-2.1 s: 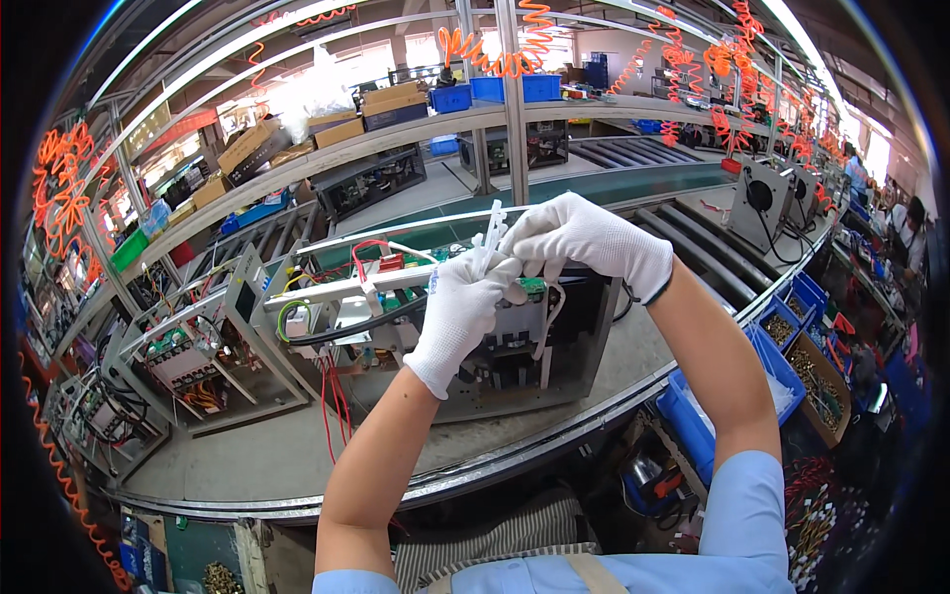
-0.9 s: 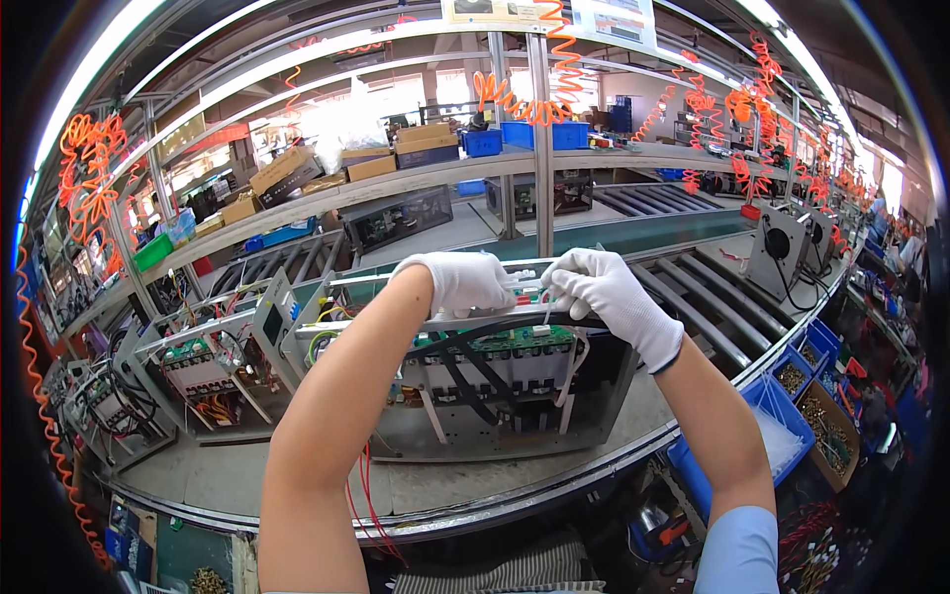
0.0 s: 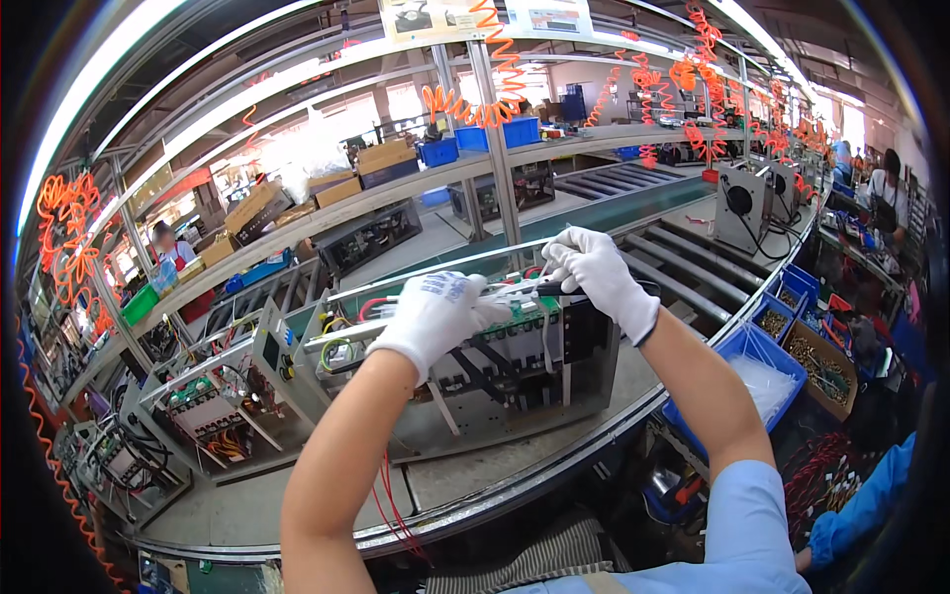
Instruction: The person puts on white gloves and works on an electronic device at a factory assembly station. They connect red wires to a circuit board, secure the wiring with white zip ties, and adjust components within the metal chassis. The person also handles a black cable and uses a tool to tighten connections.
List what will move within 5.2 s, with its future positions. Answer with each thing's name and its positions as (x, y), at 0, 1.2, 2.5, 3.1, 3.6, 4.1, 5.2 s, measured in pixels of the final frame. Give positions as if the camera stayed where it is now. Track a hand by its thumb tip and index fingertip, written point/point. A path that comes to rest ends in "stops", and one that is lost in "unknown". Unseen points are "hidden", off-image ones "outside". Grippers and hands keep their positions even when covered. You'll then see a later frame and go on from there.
bunch of white zip ties: (508, 290) (540, 270) (537, 270) (518, 500) (519, 505) (481, 450) (447, 382)
white zip tie: (546, 290) (573, 271) (527, 294) (527, 294) (527, 294) (527, 294) hidden
white zip tie: hidden hidden hidden hidden (527, 476) (518, 429) (461, 361)
thick black cable: (497, 309) (523, 294) (446, 332) (446, 332) (446, 332) (446, 332) (436, 339)
left hand: (508, 310)/(478, 296) (535, 296)/(517, 295) (531, 300)/(518, 287) (531, 505)/(536, 493) (518, 489)/(522, 508) (492, 449)/(501, 432) (453, 387)/(457, 389)
right hand: (549, 247)/(543, 254) (571, 294)/(564, 272) (560, 354)/(559, 364) (529, 512)/(526, 495) (533, 460)/(530, 460) (541, 403)/(538, 393) (458, 334)/(456, 313)

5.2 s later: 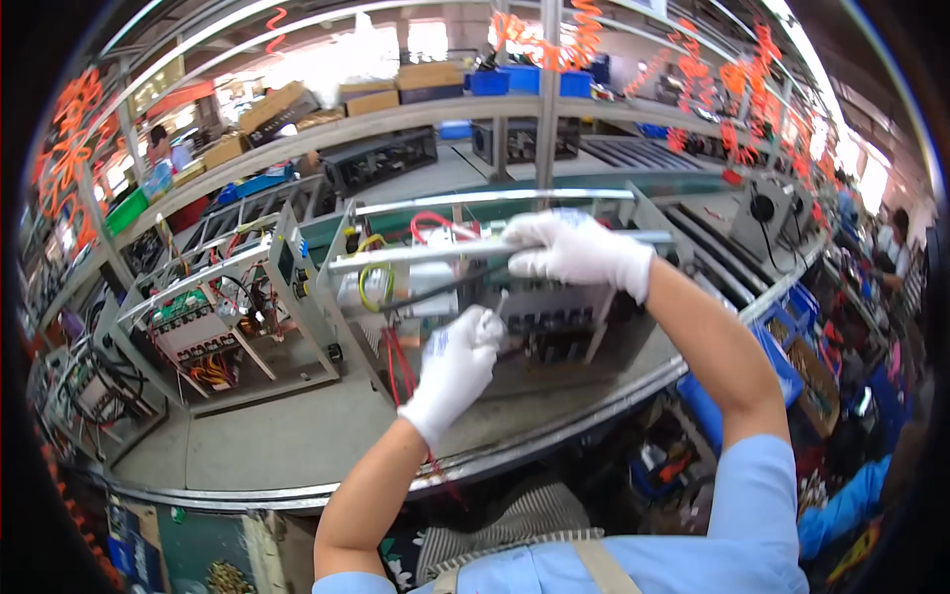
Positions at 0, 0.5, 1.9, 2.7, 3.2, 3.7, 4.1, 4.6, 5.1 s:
bunch of white zip ties: (487, 324) (483, 298) (467, 239) (467, 274) (416, 166) (344, 231) (321, 237) (318, 294) (311, 294)
white zip tie: (500, 301) (454, 269) (497, 236) (502, 254) stops
thick black cable: (487, 273) (486, 261) (510, 244) (490, 257) (487, 253) (459, 264) (458, 268) (443, 269) (440, 259)
red wire with white connector: (430, 218) (430, 218) (430, 218) (430, 218) (432, 185) (382, 230) (368, 239) (390, 206) (390, 206)
left hand: (494, 329)/(496, 332) (498, 269)/(504, 263) (504, 241)/(510, 254) (500, 271)/(505, 269) (403, 170)/(407, 156) (347, 233)/(350, 233) (329, 244)/(341, 226) (367, 309)/(371, 284) (357, 288)/(359, 269)
right hand: (512, 271)/(505, 247) (511, 259)/(497, 211) (512, 257)/(499, 233) (513, 259)/(496, 232) (515, 266)/(494, 227) (455, 264)/(447, 213) (427, 283)/(417, 242) (430, 286)/(420, 248) (424, 272)/(419, 258)

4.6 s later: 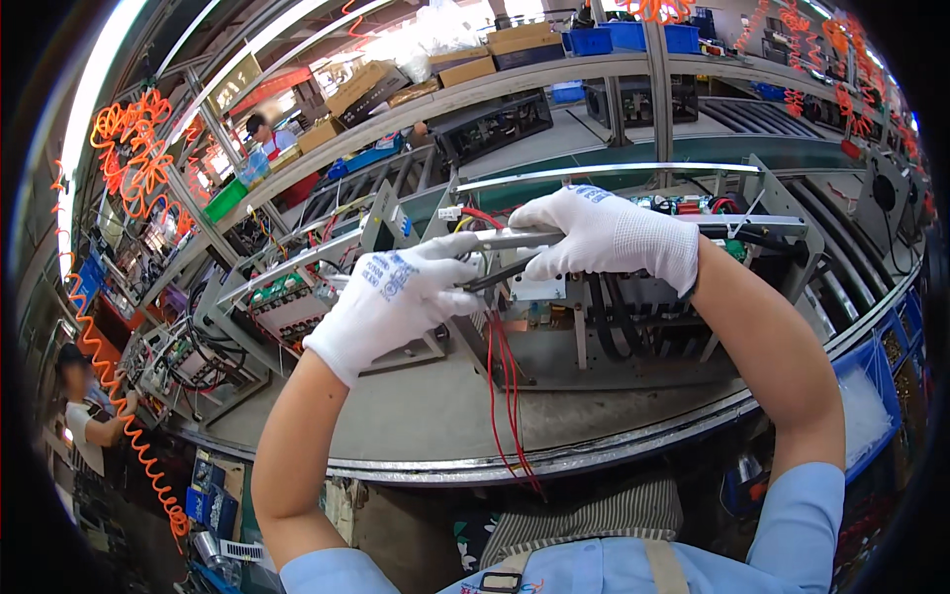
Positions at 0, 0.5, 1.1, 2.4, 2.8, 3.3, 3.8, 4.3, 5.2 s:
bunch of white zip ties: (408, 285) (404, 283) (404, 259) hidden hidden (502, 286) (504, 278) (504, 276) (491, 287)
white zip tie: hidden hidden hidden (514, 550) (497, 388) (482, 254) (491, 253) (495, 251) (504, 239)
thick black cable: (549, 257) (545, 245) (543, 241) (556, 237) (550, 241) (559, 245) (560, 234) (558, 234) (567, 233)
left hand: (462, 302)/(467, 273) (454, 276)/(457, 255) (486, 265)/(468, 230) (467, 414)/(476, 369) (526, 528)/(566, 501) (523, 255)/(528, 243) (527, 259)/(534, 255) (519, 268)/(529, 253) (504, 251)/(516, 255)
right hand: (533, 277)/(525, 231) (527, 260)/(524, 242) (527, 260)/(529, 247) (520, 258)/(503, 229) (523, 253)/(502, 228) (523, 253)/(499, 201) (525, 253)/(512, 232) (523, 255)/(509, 225) (522, 260)/(520, 225)

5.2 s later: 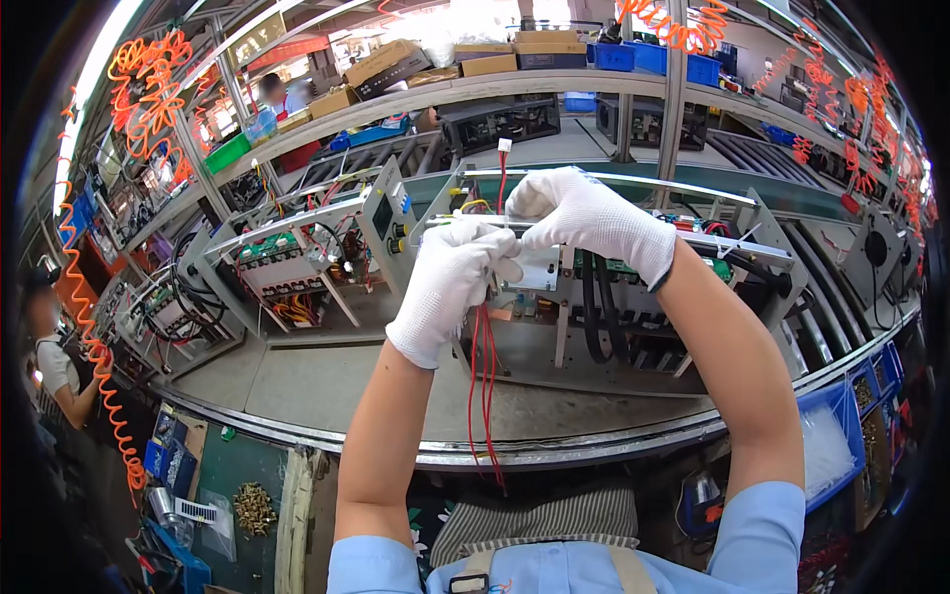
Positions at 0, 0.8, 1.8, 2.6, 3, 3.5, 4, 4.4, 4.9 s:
bunch of white zip ties: (487, 270) (486, 273) (474, 323) (518, 302) (518, 299) (503, 301) (516, 216) (509, 246) (505, 226)
white zip tie: (508, 226) (511, 226) (506, 281) (543, 264) (542, 263) (545, 242) (531, 209) (530, 216) (540, 206)
red wire with white connector: (503, 166) (503, 166) (503, 198) (525, 210) (533, 226) (530, 208) (529, 165) stops
left hand: (505, 237)/(515, 244) (507, 235)/(515, 248) (488, 319)/(503, 312) (540, 289)/(545, 280) (535, 286)/(538, 275) (538, 285)/(554, 260) (524, 206)/(510, 207) (534, 236)/(519, 189) (535, 213)/(512, 175)
right hand: (521, 249)/(523, 217) (526, 250)/(521, 216) (497, 210)/(495, 210) (553, 202)/(542, 199) (550, 211)/(538, 209) (540, 216)/(531, 213) (547, 216)/(539, 214) (550, 219)/(541, 213) (554, 236)/(538, 223)

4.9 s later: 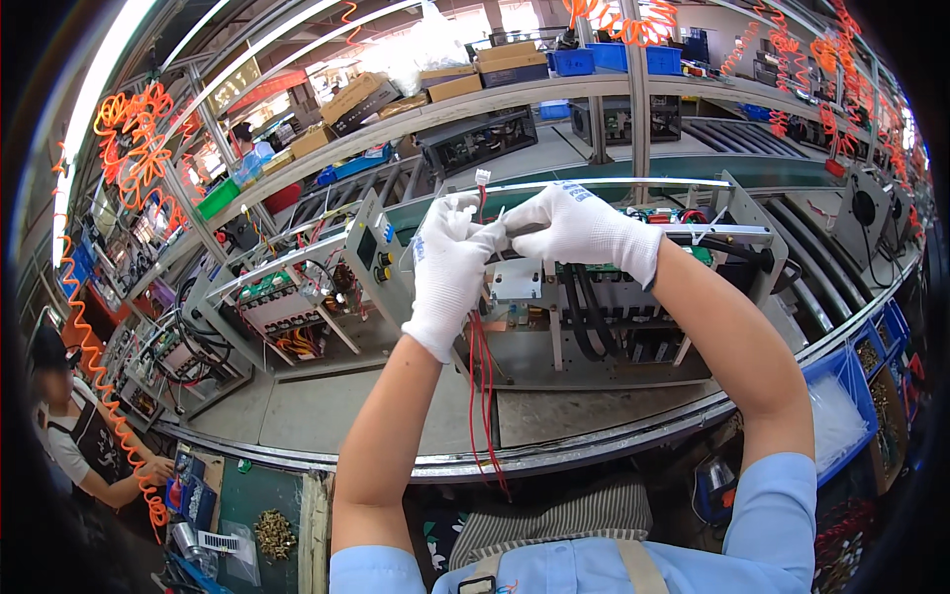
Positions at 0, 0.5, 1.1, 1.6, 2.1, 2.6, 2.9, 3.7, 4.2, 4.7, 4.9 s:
bunch of white zip ties: (475, 245) (478, 269) (413, 298) (539, 478) (492, 451) (492, 344) (512, 342) (509, 289) (472, 299) (482, 309) (481, 314)
white zip tie: (502, 223) (499, 227) (488, 244) stops
white zip tie: hidden hidden hidden (549, 472) (575, 435) (644, 284) (596, 259) (543, 285) (551, 280) (557, 285) (543, 296)
left hand: (501, 230)/(476, 197) (495, 226)/(496, 222) (439, 282)/(449, 270) (560, 485)/(575, 478) (512, 438)/(518, 406) (490, 282)/(516, 284) (501, 260)/(521, 256) (535, 291)/(537, 276) (530, 287)/(523, 279) (541, 286)/(517, 276) (531, 292)/(532, 266)
right hand: (521, 249)/(507, 238) (523, 266)/(502, 245) (523, 259)/(509, 230) (553, 485)/(545, 468) (599, 440)/(589, 416) (691, 298)/(682, 281) (608, 277)/(600, 267) (559, 278)/(556, 270) (566, 282)/(557, 270) (561, 310)/(555, 299) (556, 338)/(554, 325)

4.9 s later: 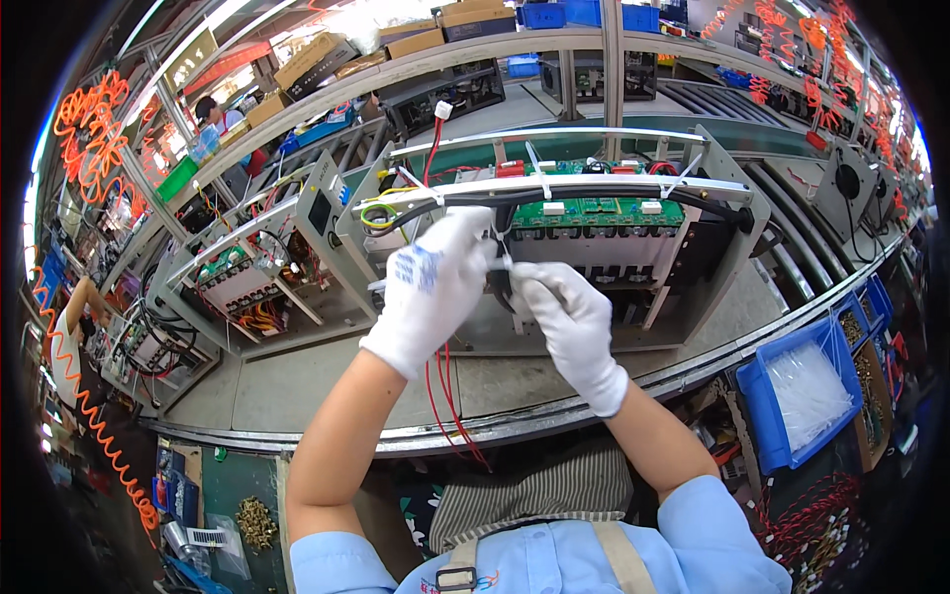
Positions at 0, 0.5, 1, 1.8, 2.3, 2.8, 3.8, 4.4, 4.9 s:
bunch of white zip ties: (438, 275) (501, 254) (482, 339) (610, 475) (627, 401) hidden hidden hidden hidden
bunch of long red wires: (447, 386) (447, 386) (494, 347) (575, 359) (590, 314) (629, 334) (526, 367) (525, 368) (520, 376)
single long red wire: hidden hidden hidden hidden (511, 384) (502, 393) (457, 357) (448, 350) (449, 351)
left hand: (492, 249)/(493, 221) (488, 252)/(503, 252) (503, 336)/(513, 337) (625, 452)/(636, 420) (643, 380)/(652, 364) (600, 319)/(606, 306) (571, 278)/(569, 259) stops
right hand: (522, 299)/(520, 285) (520, 300)/(540, 304) (497, 405)/(498, 402) (675, 426)/(656, 435) (663, 355)/(646, 362) (683, 347)/(666, 351) (636, 351)/(626, 357) stops

